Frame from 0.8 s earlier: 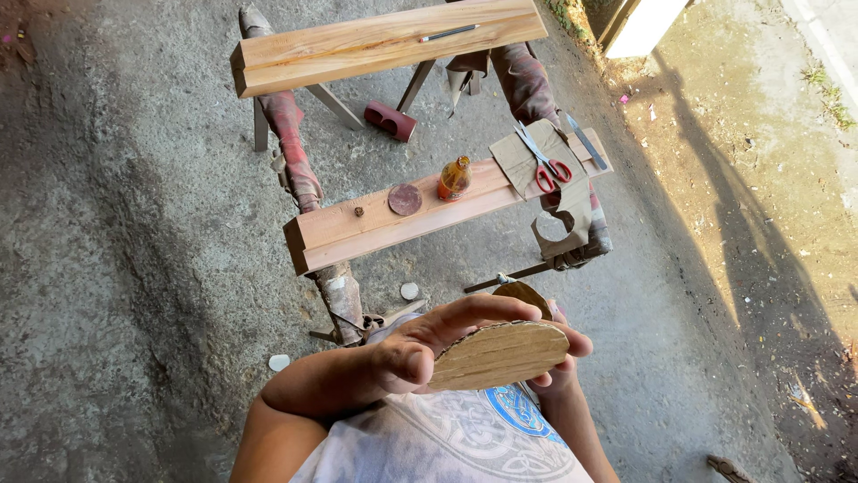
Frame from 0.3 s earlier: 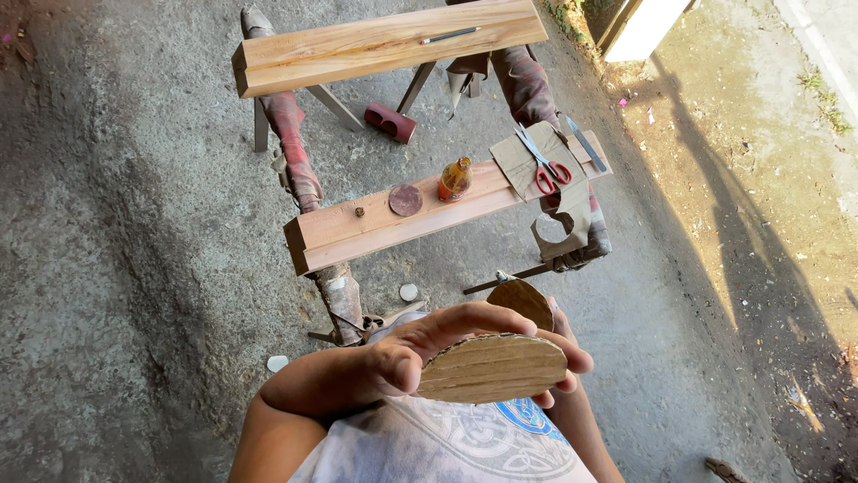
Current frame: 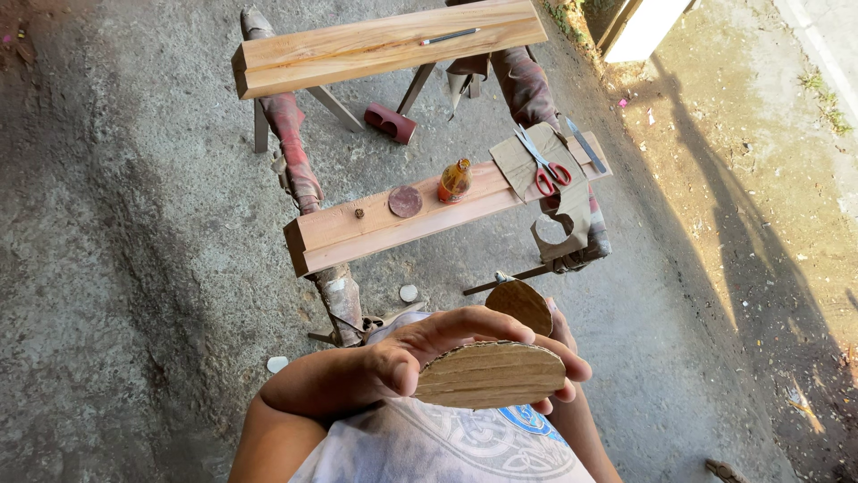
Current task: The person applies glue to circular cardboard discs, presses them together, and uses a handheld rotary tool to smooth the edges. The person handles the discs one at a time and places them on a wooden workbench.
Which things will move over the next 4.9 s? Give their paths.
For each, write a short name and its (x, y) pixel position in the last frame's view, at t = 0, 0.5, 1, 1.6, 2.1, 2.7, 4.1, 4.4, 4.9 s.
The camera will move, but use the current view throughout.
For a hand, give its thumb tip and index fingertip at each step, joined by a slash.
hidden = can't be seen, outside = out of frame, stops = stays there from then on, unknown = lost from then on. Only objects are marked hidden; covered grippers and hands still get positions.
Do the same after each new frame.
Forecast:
plain cardboard disc: (488, 374) (488, 376) (488, 372) (490, 367) (494, 373) (498, 379) (511, 373) stops
left hand: (403, 374)/(521, 332) (396, 373)/(514, 331) (404, 371)/(511, 338) (407, 364)/(513, 333) (406, 368)/(512, 340) (407, 368)/(512, 356) (418, 357)/(519, 365) (419, 356)/(517, 366) (415, 351)/(512, 365)

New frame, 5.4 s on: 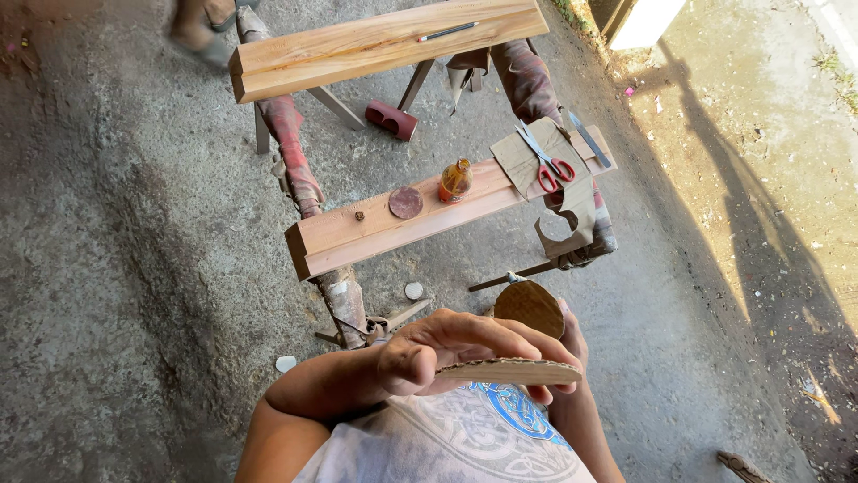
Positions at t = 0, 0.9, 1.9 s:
plain cardboard disc: (507, 372) (531, 318) (535, 328)
glue-coated cardboard disc: (528, 309) (551, 324) (565, 331)
left hand: (414, 355)/(520, 354) (532, 355)/(538, 305) (523, 354)/(560, 318)
right hand: (568, 302)/(533, 299) (578, 319)/(556, 296) (597, 319)/(573, 292)

